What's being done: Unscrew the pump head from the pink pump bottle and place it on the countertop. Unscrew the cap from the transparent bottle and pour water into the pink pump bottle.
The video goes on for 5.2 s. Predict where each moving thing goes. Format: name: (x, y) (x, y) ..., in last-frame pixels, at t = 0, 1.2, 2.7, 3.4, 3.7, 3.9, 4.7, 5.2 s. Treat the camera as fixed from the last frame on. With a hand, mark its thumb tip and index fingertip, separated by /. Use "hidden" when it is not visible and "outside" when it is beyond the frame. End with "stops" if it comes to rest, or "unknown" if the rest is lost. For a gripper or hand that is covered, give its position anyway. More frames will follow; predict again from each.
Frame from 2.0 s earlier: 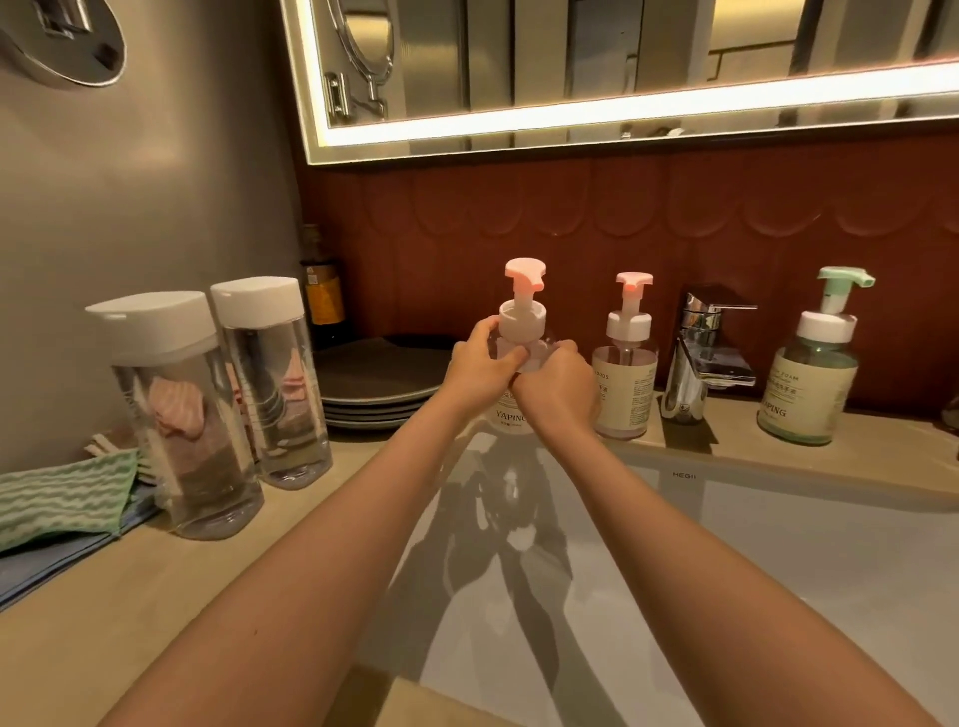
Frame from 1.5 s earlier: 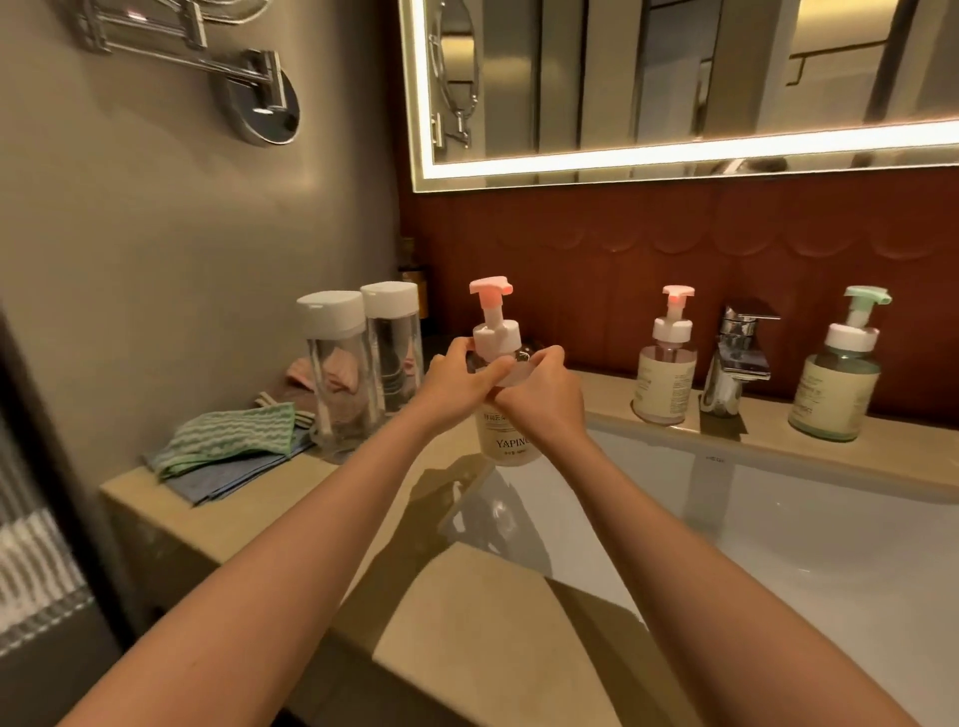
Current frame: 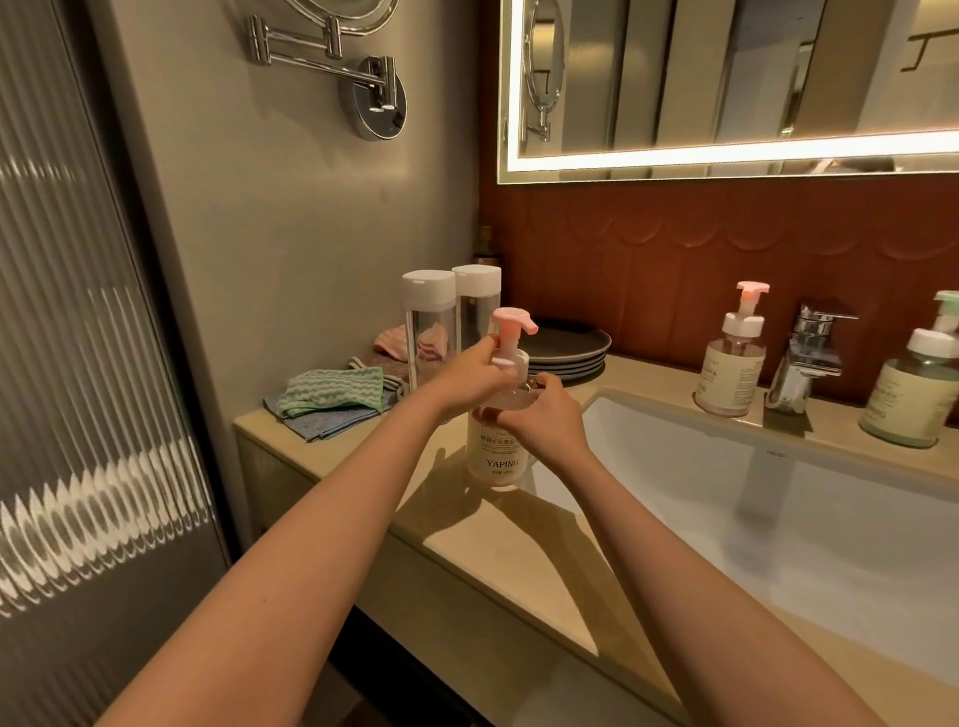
pink labeled soap bottle: (499, 435) (474, 441) (468, 437) (467, 436) (467, 434) (467, 433) (474, 422) (464, 426)
pink pump head with white collar: (509, 342) (472, 344) (347, 303) (391, 417) (413, 429) (412, 432) (401, 431) (401, 431)
tall transparent water bottle: (432, 348) (432, 348) (432, 348) (432, 348) (432, 348) (432, 348) (433, 361) (411, 319)
white bottle cap: (429, 288) (429, 288) (429, 288) (429, 288) (429, 288) (429, 288) (430, 288) (407, 223)
left hand: (520, 375)/(515, 342) (501, 362)/(481, 332) (380, 287)/(356, 315) (413, 402)/(371, 405) (419, 406)/(379, 404) (412, 408)/(390, 420) (457, 331)/(406, 321) (439, 279)/(392, 272)
right hand: (478, 409)/(530, 372) (443, 417)/(487, 387) (434, 420)/(479, 389) (435, 418)/(482, 385) (436, 417)/(481, 385) (434, 417)/(481, 387) (448, 414)/(486, 376) (431, 418)/(479, 377)

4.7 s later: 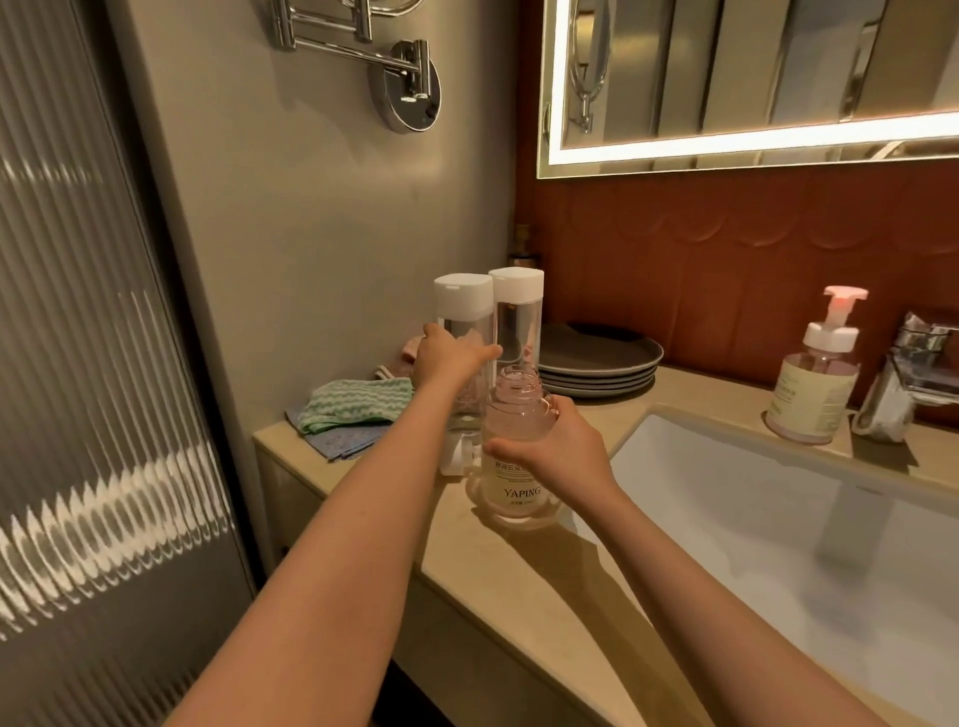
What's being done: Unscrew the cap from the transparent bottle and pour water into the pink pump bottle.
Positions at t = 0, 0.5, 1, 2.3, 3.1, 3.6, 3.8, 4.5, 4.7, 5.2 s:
pink labeled soap bottle: (517, 454) (504, 457) (494, 465) stops
tall transparent water bottle: (468, 375) (448, 334) hidden hidden hidden hidden hidden outside outside (650, 582)
white bottle cap: (465, 294) (442, 221) (443, 214) (711, 398) (653, 366) (586, 364) (581, 358) (389, 478) (401, 495) (407, 500)
left hand: (495, 342)/(438, 329) (477, 284)/(424, 276) (494, 327)/(439, 296) (761, 372)/(739, 352) (730, 372)/(704, 340) (609, 383)/(628, 322) (634, 330)/(560, 343) (415, 509)/(382, 422) (418, 517)/(376, 434) (433, 515)/(390, 432)
right hand: (485, 440)/(528, 396) (465, 445)/(519, 397) (535, 398)/(562, 328) (643, 476)/(663, 413) (579, 453)/(634, 403) (547, 448)/(607, 388) (547, 450)/(609, 394) (539, 420)/(615, 382) (543, 416)/(618, 381) (596, 409)/(667, 372)

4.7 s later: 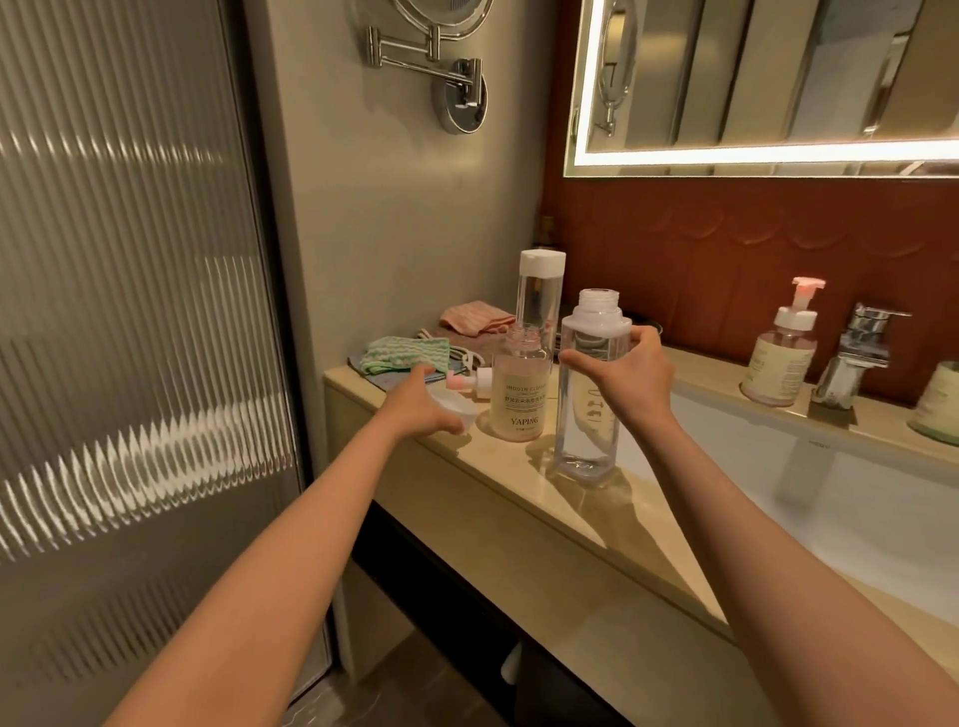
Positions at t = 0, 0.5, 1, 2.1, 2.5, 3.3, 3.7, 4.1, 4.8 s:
pink labeled soap bottle: (520, 390) (520, 390) (533, 396) (566, 398) stops
tall transparent water bottle: (590, 394) (627, 390) (652, 391) (661, 370) (662, 364) stops
left hand: (464, 425)/(432, 368) (473, 429)/(440, 369) (563, 374)/(515, 341) (595, 387)/(548, 346) stops
right hand: (562, 347)/(617, 329) (599, 346)/(653, 325) (605, 367)/(632, 330) (614, 377)/(622, 328) (621, 372)/(629, 326) stops

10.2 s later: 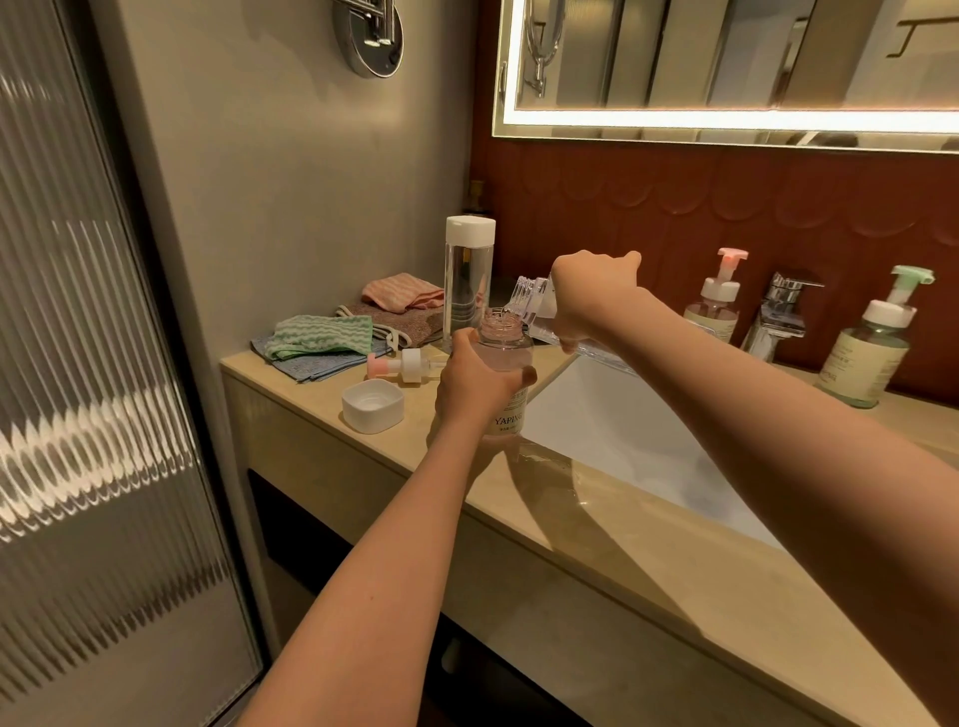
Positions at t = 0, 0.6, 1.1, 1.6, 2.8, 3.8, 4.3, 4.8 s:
right hand: (564, 343)/(564, 305) (560, 341)/(566, 304) (563, 342)/(566, 305) (562, 342)/(562, 304) (563, 330)/(563, 303) (562, 327)/(559, 302) (562, 321)/(561, 301) (563, 318)/(559, 300)

